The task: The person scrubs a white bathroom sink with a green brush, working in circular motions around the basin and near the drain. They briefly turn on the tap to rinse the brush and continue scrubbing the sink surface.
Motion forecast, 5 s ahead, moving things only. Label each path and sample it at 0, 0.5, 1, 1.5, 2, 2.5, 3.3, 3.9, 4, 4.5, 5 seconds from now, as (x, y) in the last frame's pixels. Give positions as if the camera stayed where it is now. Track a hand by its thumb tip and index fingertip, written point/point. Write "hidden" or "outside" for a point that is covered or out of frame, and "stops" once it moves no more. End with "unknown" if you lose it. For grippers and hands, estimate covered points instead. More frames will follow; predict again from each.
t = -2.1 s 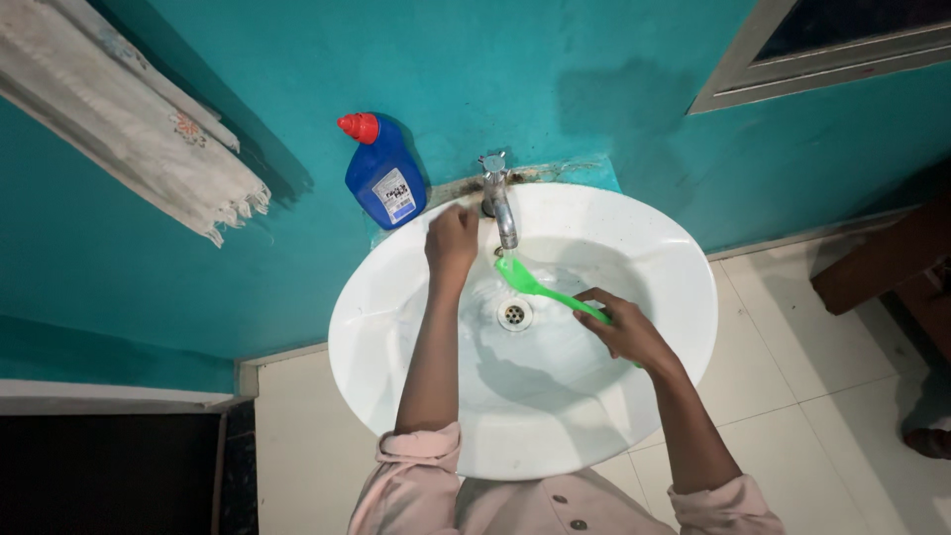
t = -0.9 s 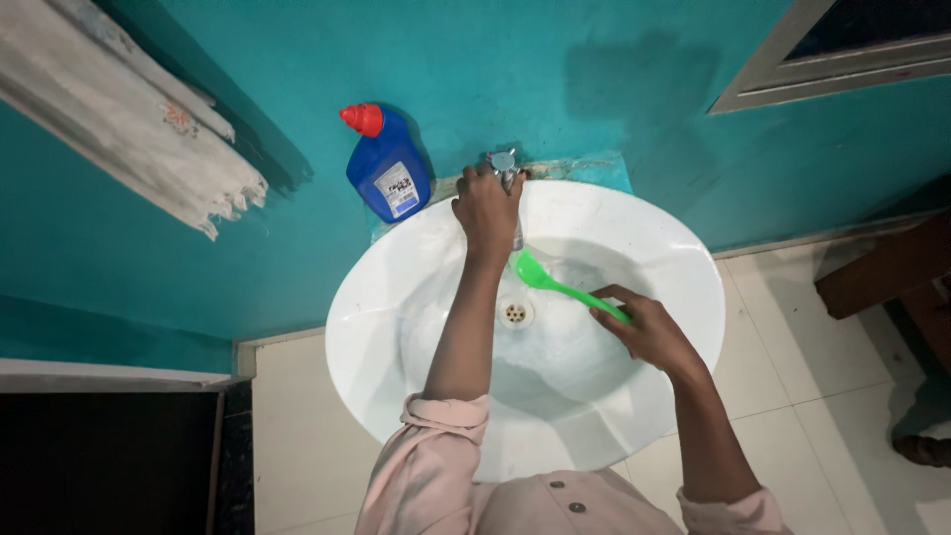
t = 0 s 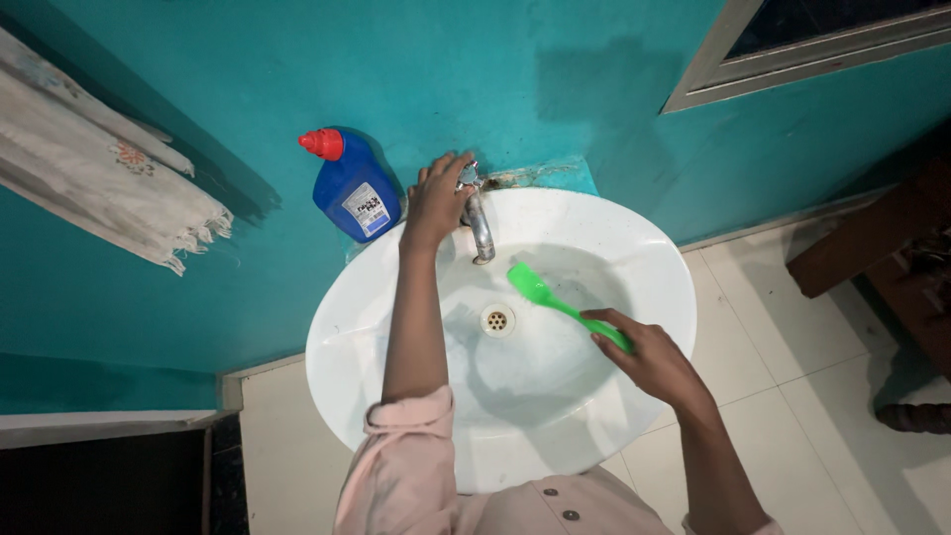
green scrub brush: (571, 312) (615, 281) (612, 272) (632, 269) (605, 257) (581, 244) (625, 242) (609, 231) (553, 229) (643, 249) (662, 274)
left hand: (472, 191)/(466, 153) (462, 323)/(447, 295) (456, 343)/(442, 321) (460, 341)/(448, 319) (466, 336)/(454, 316) (470, 342)/(459, 322) (458, 348)/(446, 330) (465, 346)/(455, 328) (470, 344)/(459, 325) (452, 352)/(441, 334) (456, 353)/(447, 333)
right hand: (592, 338)/(586, 319) (616, 312)/(621, 282) (614, 296)/(615, 269) (648, 288)/(643, 273) (619, 269)/(616, 248) (594, 256)/(592, 238) (632, 256)/(632, 240) (615, 238)/(615, 223) (568, 238)/(567, 226) (650, 260)/(652, 244) (675, 287)/(674, 273)

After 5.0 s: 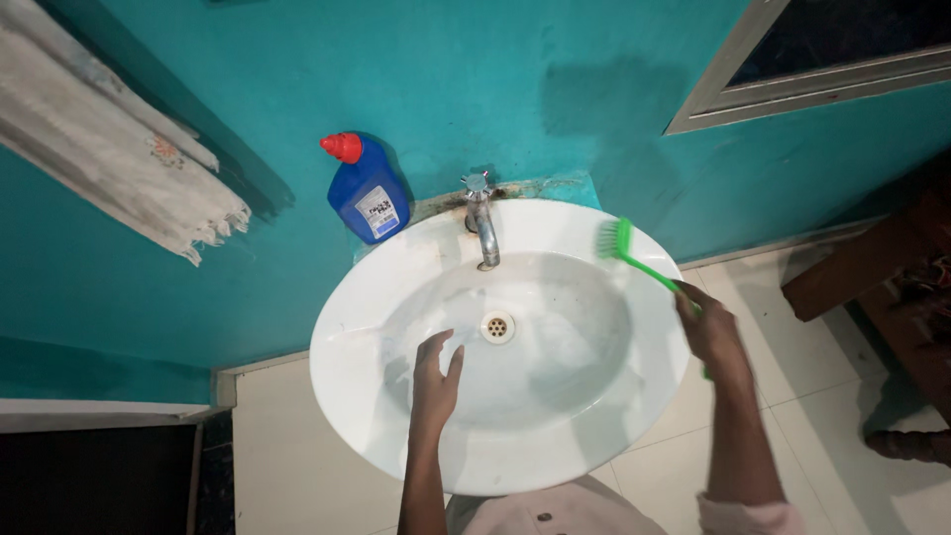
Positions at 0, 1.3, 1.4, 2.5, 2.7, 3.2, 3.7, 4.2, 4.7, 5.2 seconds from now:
green scrub brush: (663, 279) (644, 282) (662, 275) (510, 315) (457, 339) (449, 327) (457, 323) (484, 296) (474, 291) (455, 292)
left hand: (459, 350)/(450, 331) (469, 401)/(457, 381) (472, 400)/(460, 382) (463, 412)/(450, 391) (456, 410)/(445, 389) (429, 410)/(419, 391) (427, 410)/(418, 391) (425, 410)/(417, 391) (423, 406)/(414, 388) (424, 401)/(415, 383)
right hand: (675, 292)/(674, 279) (652, 295)/(652, 279) (669, 287)/(669, 274) (522, 337)/(520, 302) (477, 376)/(456, 338) (477, 351)/(465, 316) (470, 351)/(471, 341) (482, 338)/(481, 321) (482, 328)/(482, 322) (473, 317)/(483, 325)

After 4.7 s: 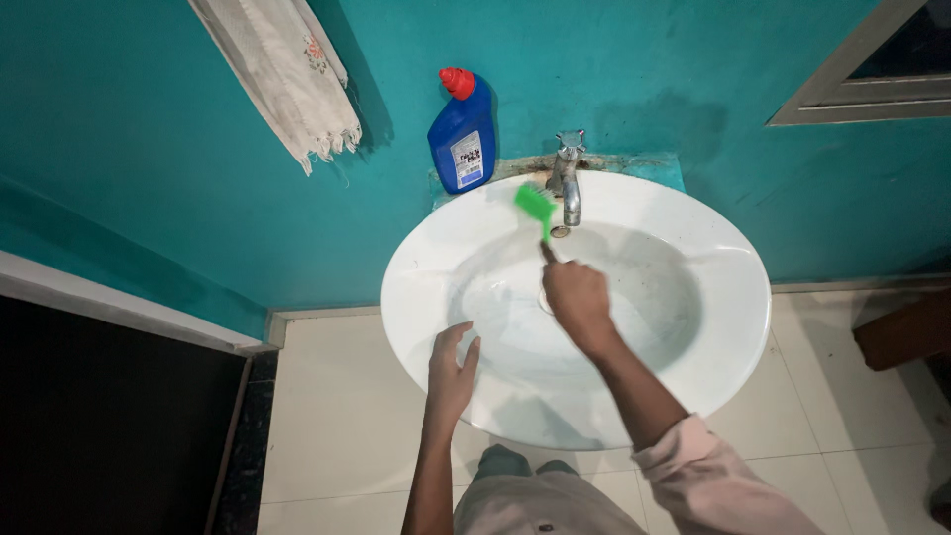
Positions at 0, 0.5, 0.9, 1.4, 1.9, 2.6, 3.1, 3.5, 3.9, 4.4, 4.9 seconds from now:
green scrub brush: (547, 242) (527, 241) (543, 229) (545, 229) (554, 224) (550, 219) (538, 224) (536, 241) (482, 290) (491, 292) (494, 286)
right hand: (548, 279)/(548, 274) (540, 268)/(547, 279) (547, 260)/(553, 273) (545, 256)/(549, 246) (551, 253)/(547, 223) (545, 245)/(543, 214) (537, 258)/(542, 242) (536, 277)/(543, 270) (503, 328)/(493, 293) (511, 328)/(500, 293) (511, 321)/(519, 319)

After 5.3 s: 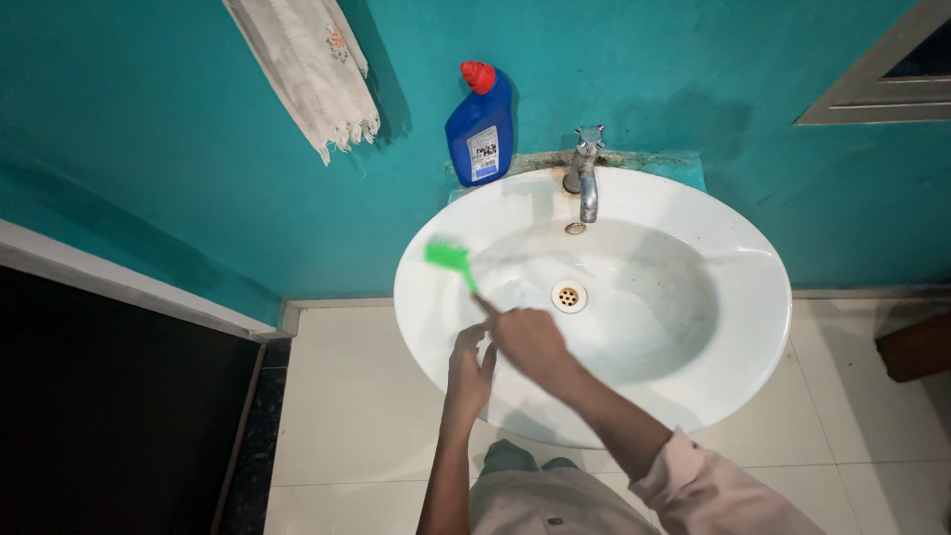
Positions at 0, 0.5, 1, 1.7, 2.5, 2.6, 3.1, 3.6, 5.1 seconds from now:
green scrub brush: (475, 293) (501, 266) (534, 231) (495, 263) (547, 257) (564, 250) (581, 244) (529, 246) (511, 316)
left hand: (494, 345)/(488, 323) (494, 343)/(491, 321) (492, 339)/(488, 318) (485, 346)/(482, 326) (462, 365)/(462, 349) (465, 367)/(465, 349) (489, 351)/(490, 338) (475, 348)/(475, 332) (479, 366)/(478, 348)
right hand: (504, 324)/(493, 295) (518, 302)/(510, 273) (540, 261)/(551, 263) (507, 294)/(495, 259) (554, 294)/(548, 263) (569, 287)/(565, 258) (587, 284)/(592, 292) (547, 274)/(552, 277) (529, 350)/(513, 316)

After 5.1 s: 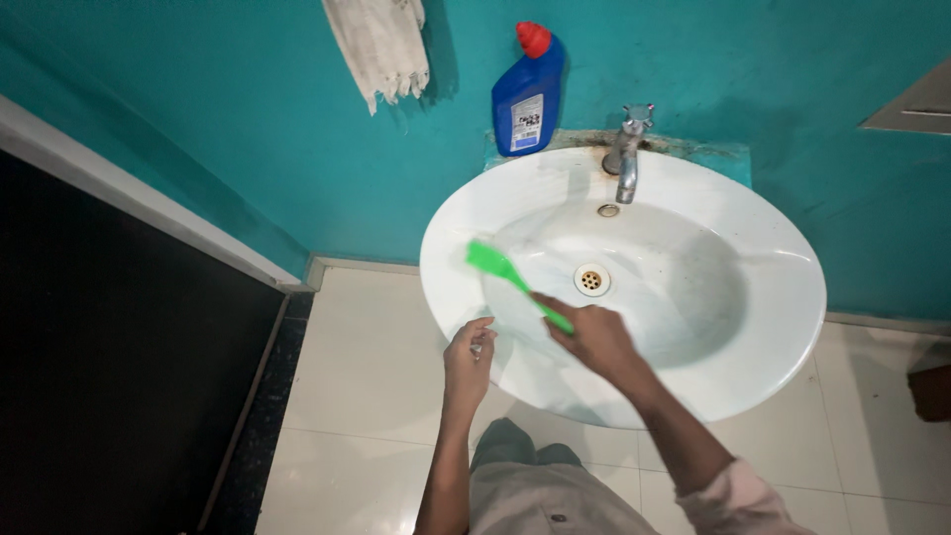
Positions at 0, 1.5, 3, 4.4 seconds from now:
green scrub brush: (528, 290) (580, 302) (693, 334) (651, 235)
left hand: (489, 336)/(490, 319) (490, 325)/(492, 313) (514, 336)/(520, 322) (527, 322)/(532, 309)
right hand: (541, 326)/(530, 291) (570, 326)/(574, 299) (692, 366)/(690, 342) (644, 267)/(656, 237)

